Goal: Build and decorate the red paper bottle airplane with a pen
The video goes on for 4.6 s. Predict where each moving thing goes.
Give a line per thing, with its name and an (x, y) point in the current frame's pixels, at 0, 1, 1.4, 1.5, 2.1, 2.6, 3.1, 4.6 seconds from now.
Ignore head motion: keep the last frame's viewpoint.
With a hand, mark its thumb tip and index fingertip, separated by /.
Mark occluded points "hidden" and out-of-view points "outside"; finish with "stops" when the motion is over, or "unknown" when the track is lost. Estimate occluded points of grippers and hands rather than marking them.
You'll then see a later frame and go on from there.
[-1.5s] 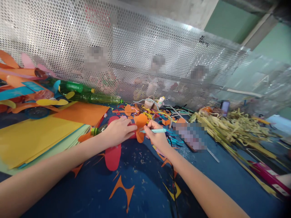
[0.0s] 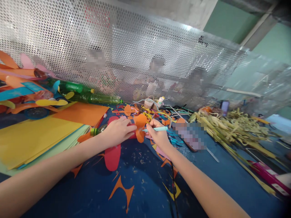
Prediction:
light blue pen: (156, 129) (156, 129) (155, 130) (155, 129) (155, 130) (156, 129) (165, 123) (158, 129)
left hand: (133, 132)/(134, 130) (134, 132)/(135, 130) (134, 132)/(135, 130) (134, 132)/(135, 130) (133, 132)/(134, 130) (134, 132)/(135, 130) (133, 132)/(135, 129) (117, 133)/(120, 125)
right hand: (146, 124)/(151, 130) (146, 124)/(151, 130) (146, 125)/(150, 131) (146, 125)/(151, 131) (146, 125)/(151, 130) (146, 125)/(151, 130) (158, 117)/(160, 124) (150, 121)/(147, 125)

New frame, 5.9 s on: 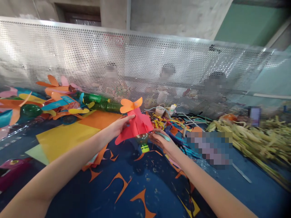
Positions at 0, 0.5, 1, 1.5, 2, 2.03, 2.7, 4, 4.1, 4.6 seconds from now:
red paper bottle airplane: (137, 126) (137, 144) (139, 144) (142, 139) (144, 143) stops
light blue pen: (164, 137) (165, 135) (167, 134) (170, 142) (173, 132) (167, 136) (153, 140) (155, 140) (156, 140) (153, 141)
left hand: (136, 116)/(136, 119) (143, 133)/(142, 129) (145, 130)/(140, 120) (132, 148)/(132, 128) (136, 154)/(135, 139) (136, 154)/(136, 140) (135, 149)/(136, 141) stops
right hand: (154, 134)/(153, 132) (154, 135)/(153, 128) (159, 140)/(160, 124) (164, 148)/(158, 130) (165, 124)/(162, 126) (160, 129)/(158, 130) (146, 134)/(151, 142) (149, 135)/(155, 140) (149, 135)/(154, 140) (145, 135)/(150, 142)

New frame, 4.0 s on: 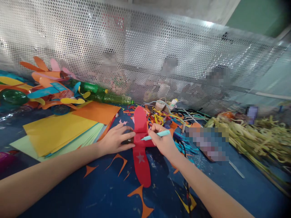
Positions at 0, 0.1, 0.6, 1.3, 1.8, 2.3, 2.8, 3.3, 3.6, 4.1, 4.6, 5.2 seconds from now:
light blue pen: (156, 136) (156, 135) (153, 136) (162, 132) (160, 132) (158, 134) (158, 136) (161, 132) (159, 133) (171, 128) (166, 130) (162, 133)
right hand: (149, 130)/(155, 136) (149, 130)/(154, 135) (145, 130)/(151, 138) (152, 125)/(160, 131) (151, 127)/(158, 133) (148, 129)/(154, 135) (149, 132)/(156, 137) (152, 129)/(159, 134) (151, 128)/(157, 134) (163, 123)/(171, 130) (159, 126)/(164, 130) (153, 129)/(160, 134)

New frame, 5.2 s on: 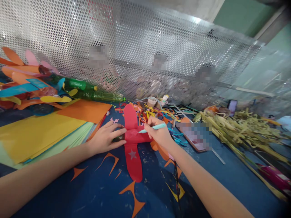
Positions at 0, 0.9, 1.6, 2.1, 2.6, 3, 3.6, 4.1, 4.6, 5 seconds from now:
light blue pen: (153, 128) (156, 126) (161, 124) (157, 125) (157, 128) (160, 125) (161, 123) (148, 130) (147, 131) (146, 132)
right hand: (144, 125)/(150, 130) (149, 123)/(154, 127) (153, 120)/(159, 124) (150, 124)/(155, 127) (150, 126)/(157, 128) (153, 124)/(159, 127) (153, 118)/(159, 124) (141, 125)/(143, 129) (139, 126)/(145, 132) (138, 126)/(144, 132)

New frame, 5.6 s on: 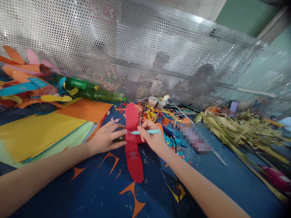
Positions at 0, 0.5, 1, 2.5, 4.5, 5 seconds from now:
left hand: (125, 141)/(127, 133) (125, 142)/(127, 133) (125, 141)/(127, 133) (125, 140)/(126, 131) (138, 108)/(137, 107) unknown

